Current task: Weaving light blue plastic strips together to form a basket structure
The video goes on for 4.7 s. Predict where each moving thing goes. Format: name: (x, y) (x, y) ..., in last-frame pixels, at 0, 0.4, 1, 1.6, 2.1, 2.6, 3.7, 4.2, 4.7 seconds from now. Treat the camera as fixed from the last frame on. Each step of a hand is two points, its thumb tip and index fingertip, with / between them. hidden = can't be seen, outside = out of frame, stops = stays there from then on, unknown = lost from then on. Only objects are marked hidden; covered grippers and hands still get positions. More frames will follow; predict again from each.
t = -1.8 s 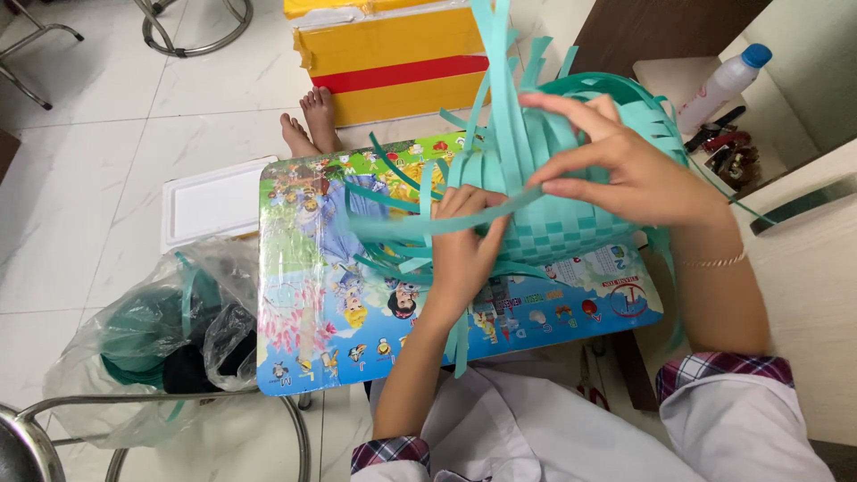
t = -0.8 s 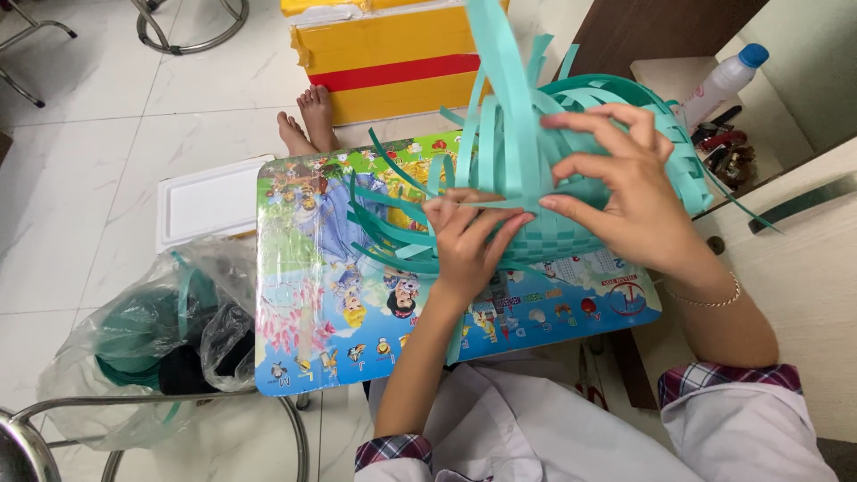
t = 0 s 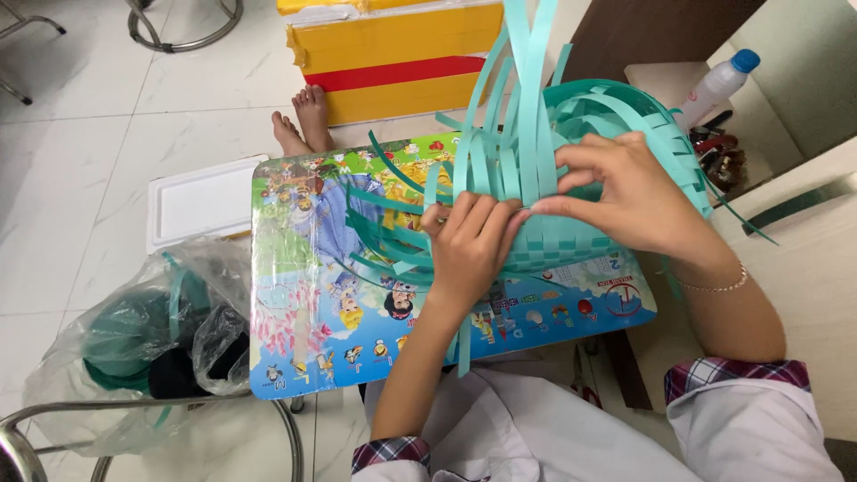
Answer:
light blue woven plastic strip basket: (569, 181) (571, 182) (568, 198) (560, 196) (546, 183) (536, 182) (538, 189) (549, 182) (550, 174)
left hand: (525, 211)/(519, 208) (531, 228)/(514, 231) (516, 225)/(496, 226) (505, 215)/(486, 219) (512, 234)/(489, 232) (480, 207)/(475, 197) (483, 270)/(476, 248) (489, 236)/(481, 233) (495, 229)/(490, 228)
right hand: (536, 210)/(560, 188) (556, 180)/(597, 191) (604, 298)/(645, 194) (595, 271)/(625, 203) (588, 246)/(646, 215) (575, 209)/(603, 140) (491, 222)/(507, 210) (498, 212)/(512, 200) (509, 210)/(524, 200)

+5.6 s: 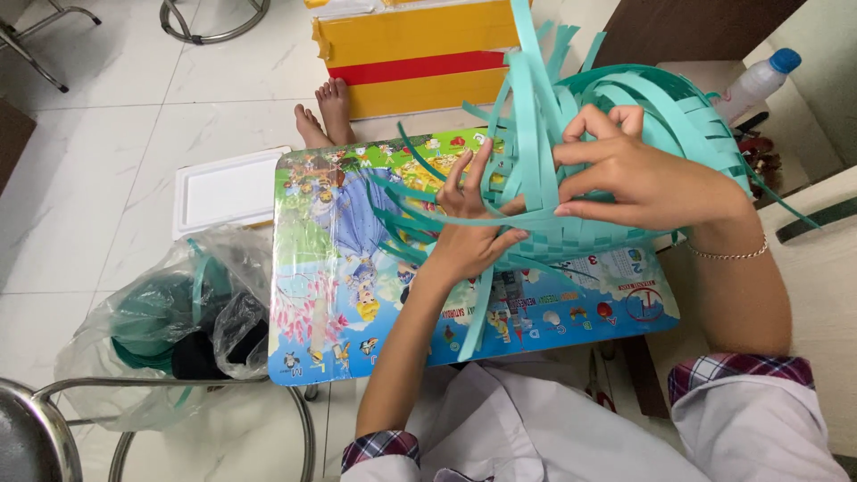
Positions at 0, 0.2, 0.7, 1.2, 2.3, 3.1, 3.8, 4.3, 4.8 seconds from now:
light blue woven plastic strip basket: (596, 170) (605, 164) (628, 151) (597, 182) (590, 188) (617, 169) (590, 196) (594, 193) (598, 194)
left hand: (531, 231)/(537, 188) (537, 217)/(544, 196) (374, 190)/(402, 186) (523, 206)/(505, 198) (533, 194)/(512, 201) (516, 247)/(520, 234) (520, 175)/(499, 183) (528, 167)/(519, 170) (512, 203)/(495, 213)
right hand: (559, 218)/(580, 218) (570, 207)/(589, 204) (603, 165)/(629, 169) (564, 193)/(586, 186) (542, 200)/(568, 183) (568, 154)/(586, 146) (547, 232)/(551, 218) (537, 221)/(546, 191) (549, 219)/(570, 199)

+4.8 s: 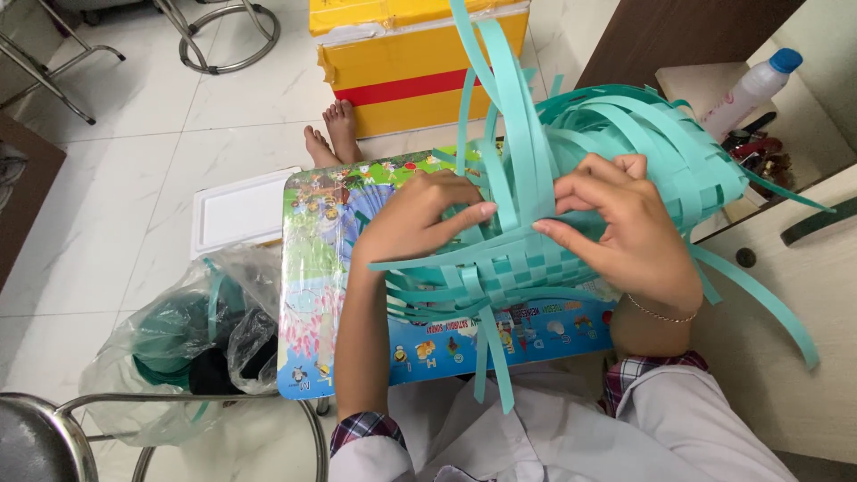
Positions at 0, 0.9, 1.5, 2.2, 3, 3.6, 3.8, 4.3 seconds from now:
light blue woven plastic strip basket: (578, 201) (592, 191) (592, 192) (597, 197) (636, 169) (627, 174) (625, 175) (610, 182)
left hand: (495, 213)/(483, 223) (512, 215)/(514, 210) (513, 213)/(519, 204) (519, 220)/(526, 206) (510, 245)/(523, 241) (559, 200)/(543, 181) (544, 187)/(538, 181) (531, 189)/(538, 184)
right hand: (534, 227)/(553, 207) (548, 203)/(572, 197) (548, 204)/(569, 197) (547, 219)/(568, 199) (589, 148)/(614, 130) (576, 168)/(600, 168) (568, 172)/(604, 177) (566, 189)/(581, 181)

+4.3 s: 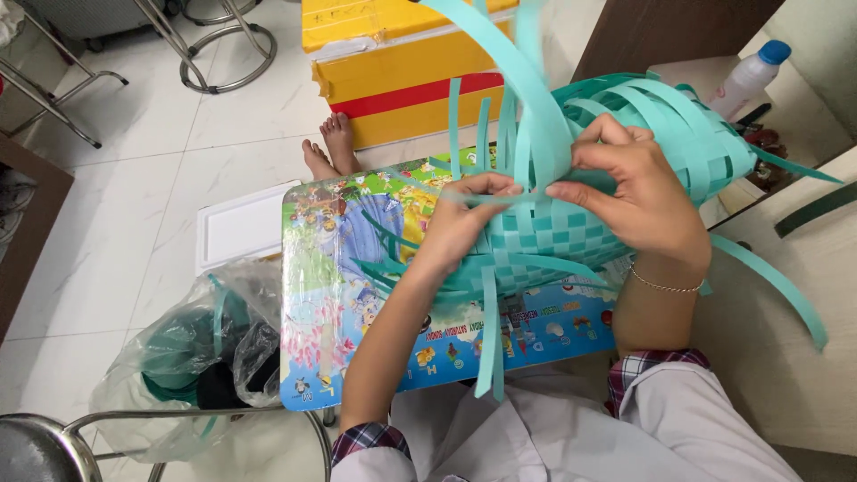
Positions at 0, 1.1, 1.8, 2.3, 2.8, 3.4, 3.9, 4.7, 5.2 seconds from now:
light blue woven plastic strip basket: (592, 185) (590, 207) (583, 204) (590, 206) (582, 208) (587, 207) (597, 208) (597, 213) (602, 217)
left hand: (516, 195)/(523, 189) (507, 235)/(503, 242) (508, 202)/(507, 186) (557, 214)/(514, 219) (581, 229)/(552, 132) (581, 224)/(545, 132) (585, 237)/(559, 150) (584, 254)/(569, 180) (587, 273)/(604, 238)
right hand: (549, 194)/(563, 185) (596, 290)/(627, 193) (604, 228)/(616, 158) (617, 221)/(634, 171) (608, 220)/(638, 210) (600, 216)/(647, 145) (574, 235)/(607, 229) (634, 170)/(629, 174) (658, 175)/(649, 171)

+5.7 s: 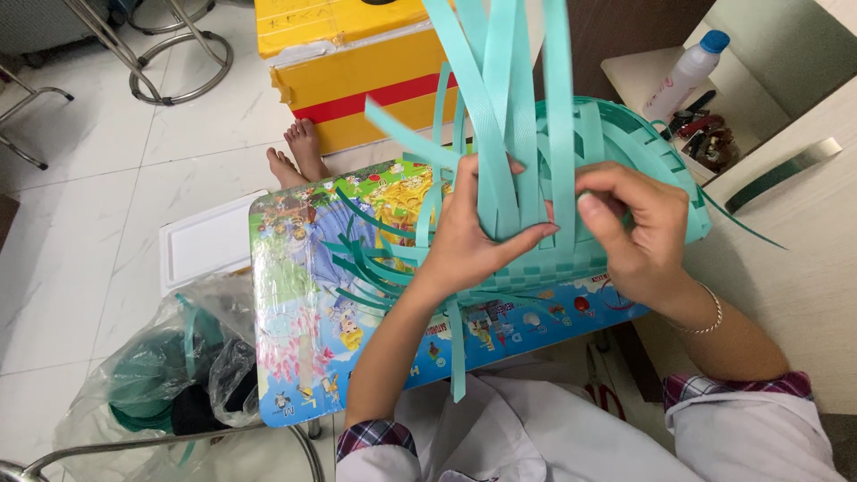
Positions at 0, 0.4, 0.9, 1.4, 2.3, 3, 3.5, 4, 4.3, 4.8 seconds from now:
light blue woven plastic strip basket: (560, 205) (558, 205) (557, 202) (564, 200) (572, 204) (572, 206) (574, 210) (574, 210) (578, 211) (588, 203)
left hand: (546, 229)/(507, 164) (540, 228)/(483, 146) (539, 227)/(497, 147) (523, 220)/(488, 146) (537, 222)/(534, 205) (551, 276)/(509, 188) (547, 256)/(504, 150) (529, 220)/(519, 162) (544, 242)/(541, 213) (524, 277)/(516, 255)
right hand: (578, 192)/(566, 193) (569, 200)/(579, 188) (545, 222)/(566, 198) (551, 208)/(573, 156) (560, 204)/(557, 192) (557, 195)/(592, 186) (543, 233)/(549, 210) (571, 229)/(577, 241) (554, 222)/(559, 209) (562, 182)/(578, 142)

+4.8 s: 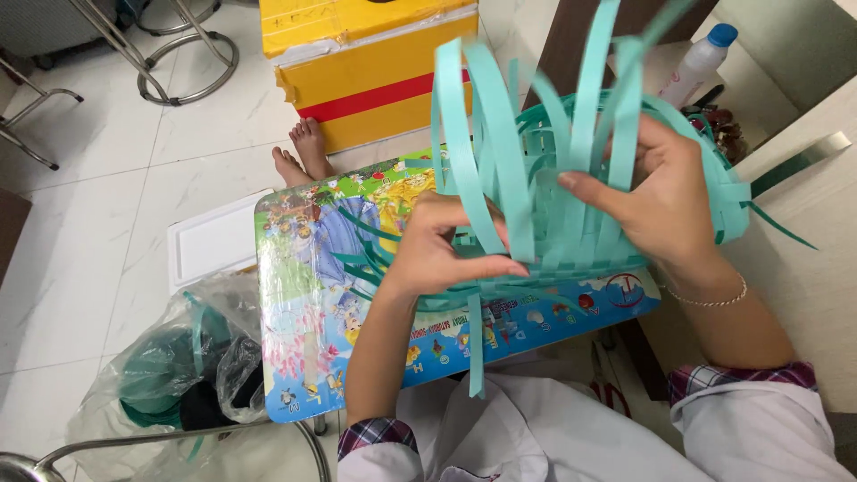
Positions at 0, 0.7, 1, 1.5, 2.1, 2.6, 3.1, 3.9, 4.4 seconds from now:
light blue woven plastic strip basket: (589, 198) (582, 206) (582, 207) (577, 209) (571, 210) (558, 199) (566, 212) (568, 221) (561, 213)
left hand: (525, 273)/(516, 250) (549, 225)/(525, 210) (555, 243)/(509, 223) (512, 205)/(503, 173) (513, 231)/(507, 177) (487, 249)/(474, 252) (486, 291)/(501, 245) (471, 262)/(489, 257) (456, 248)/(453, 210)
right hand: (563, 178)/(580, 137) (553, 221)/(542, 205) (553, 212)/(570, 214) (574, 252)/(557, 241) (546, 206)/(549, 157) (567, 167)/(579, 130) (574, 192)/(599, 140) (607, 325)/(617, 229) (595, 294)/(618, 225)

